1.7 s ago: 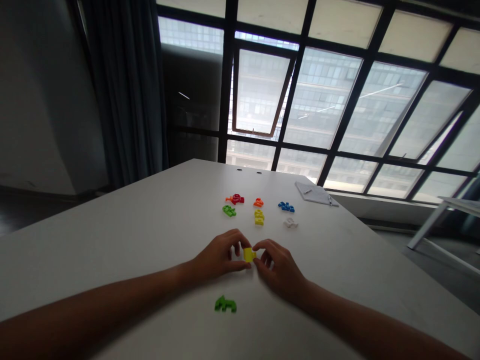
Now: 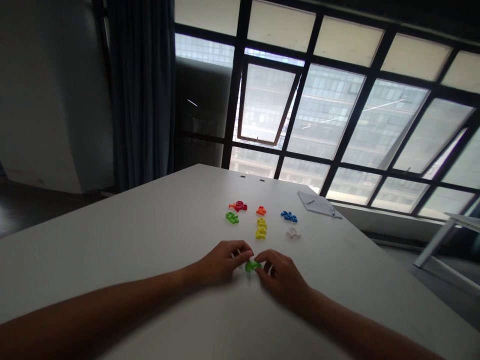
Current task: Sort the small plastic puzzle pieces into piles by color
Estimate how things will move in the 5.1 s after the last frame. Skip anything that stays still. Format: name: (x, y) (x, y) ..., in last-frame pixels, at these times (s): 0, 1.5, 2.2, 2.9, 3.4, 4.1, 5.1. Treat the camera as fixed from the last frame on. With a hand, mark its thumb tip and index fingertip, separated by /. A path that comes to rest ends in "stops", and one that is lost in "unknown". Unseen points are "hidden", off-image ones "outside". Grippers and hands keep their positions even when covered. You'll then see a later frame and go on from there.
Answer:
green plastic puzzle piece: (253, 266) (258, 258) (231, 221) stops
left hand: (252, 256)/(253, 259) (255, 264)/(255, 255) (229, 232)/(228, 217) (247, 287)/(248, 285) (244, 300)/(255, 255) (245, 291)/(255, 254) (231, 205)/(230, 203)
right hand: (258, 272)/(255, 267) (263, 263)/(262, 260) (261, 270)/(256, 256) (272, 254)/(269, 260) (264, 308)/(258, 260) (263, 288)/(256, 260) (294, 241)/(292, 245)

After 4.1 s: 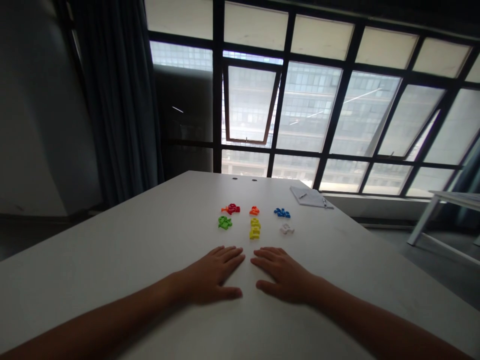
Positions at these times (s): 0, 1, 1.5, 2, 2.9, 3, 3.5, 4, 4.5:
orange plastic puzzle piece: (224, 209) (225, 208) (258, 210) (261, 213) (261, 213) (261, 213) (258, 214) hidden hidden
pile of multicolored plastic puzzle pieces: hidden hidden hidden hidden hidden hidden (247, 220) (245, 232) (242, 232)
left hand: (239, 294)/(248, 255) (222, 209)/(222, 208) (260, 213)/(259, 210) (235, 270)/(233, 275) (234, 257)/(238, 224) (233, 239)/(227, 210) (248, 204)/(243, 202) (255, 208)/(255, 209) (235, 253)/(242, 222)
right hand: (258, 288)/(250, 261) (286, 237)/(285, 241) (286, 238)/(284, 242) (278, 257)/(268, 254) (270, 249)/(268, 227) (275, 229)/(282, 211) (256, 207)/(258, 205) (251, 202)/(247, 203) (248, 257)/(249, 222)

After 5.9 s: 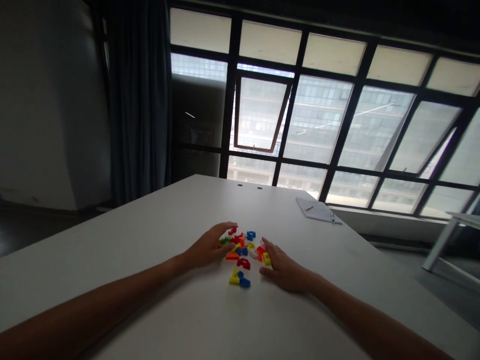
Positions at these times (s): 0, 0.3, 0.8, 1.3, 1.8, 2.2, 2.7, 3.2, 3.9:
pile of multicolored plastic puzzle pieces: (243, 253) (234, 248) (235, 246) (224, 241) (199, 232) (196, 229) (197, 233) (192, 228) (198, 234)
left hand: (235, 245)/(238, 227) (261, 309)/(270, 258) (288, 278)/(278, 246) (262, 254)/(257, 241) (229, 242)/(232, 233) (237, 243)/(240, 228) (236, 257)/(242, 244) (229, 237)/(225, 227) (242, 269)/(245, 265)
right hand: (258, 273)/(260, 240) (262, 255)/(266, 232) (288, 230)/(284, 231) (272, 245)/(271, 242) (270, 249)/(269, 248) (271, 249)/(270, 252) (270, 251)/(269, 252) (271, 251)/(270, 252) (273, 275)/(263, 275)

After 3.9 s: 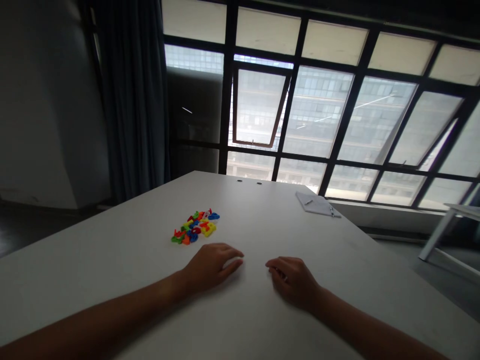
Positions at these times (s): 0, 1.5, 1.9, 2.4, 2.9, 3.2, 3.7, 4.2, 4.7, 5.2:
pile of multicolored plastic puzzle pieces: (194, 228) (194, 228) (194, 228) (194, 228) (207, 232) (204, 231) (203, 231) (202, 231) (203, 234) (262, 259)
right hand: (273, 267)/(264, 267) (263, 280)/(265, 251) stops

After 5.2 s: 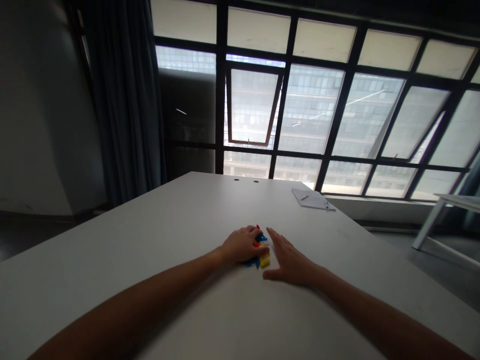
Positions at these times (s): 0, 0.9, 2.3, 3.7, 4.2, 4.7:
pile of multicolored plastic puzzle pieces: (258, 252) (252, 273) (248, 277) stops
red plastic puzzle piece: hidden hidden (242, 248) (231, 240) (233, 241) (239, 243)
left hand: (268, 251)/(263, 234) (241, 261)/(247, 239) (241, 248)/(240, 248) (237, 245)/(238, 239) (234, 247)/(241, 236) (236, 248)/(240, 220)
right hand: (263, 279)/(266, 230) (274, 312)/(261, 239) (265, 240)/(266, 232) (269, 242)/(266, 241) (267, 245)/(266, 242) (269, 240)/(266, 233)

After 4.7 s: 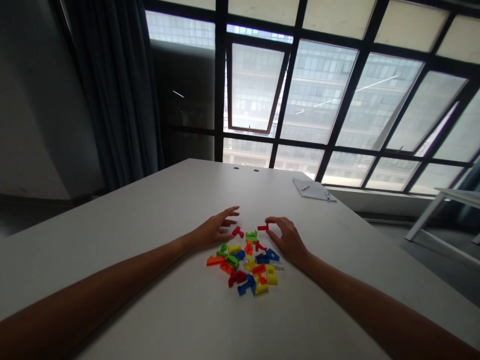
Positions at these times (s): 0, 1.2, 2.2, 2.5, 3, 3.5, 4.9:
red plastic puzzle piece: (263, 228) (239, 202) stops
red plastic puzzle piece: (238, 232) (238, 232) (237, 228) (238, 230) (239, 208) stops
light green plastic puzzle piece: (251, 236) (251, 236) (251, 236) (251, 236) (251, 236) (251, 236) (252, 226)
left hand: (235, 237)/(239, 208) (238, 202)/(234, 197) (238, 236)/(240, 226) (237, 236)/(241, 226) (242, 213)/(236, 207) (242, 223)/(244, 225) (247, 229)/(248, 221)
right hand: (269, 230)/(266, 223) (266, 230)/(262, 222) (267, 230)/(262, 229) (267, 230)/(262, 228) (267, 230)/(262, 228) (262, 232)/(254, 227) (257, 227)/(256, 224)

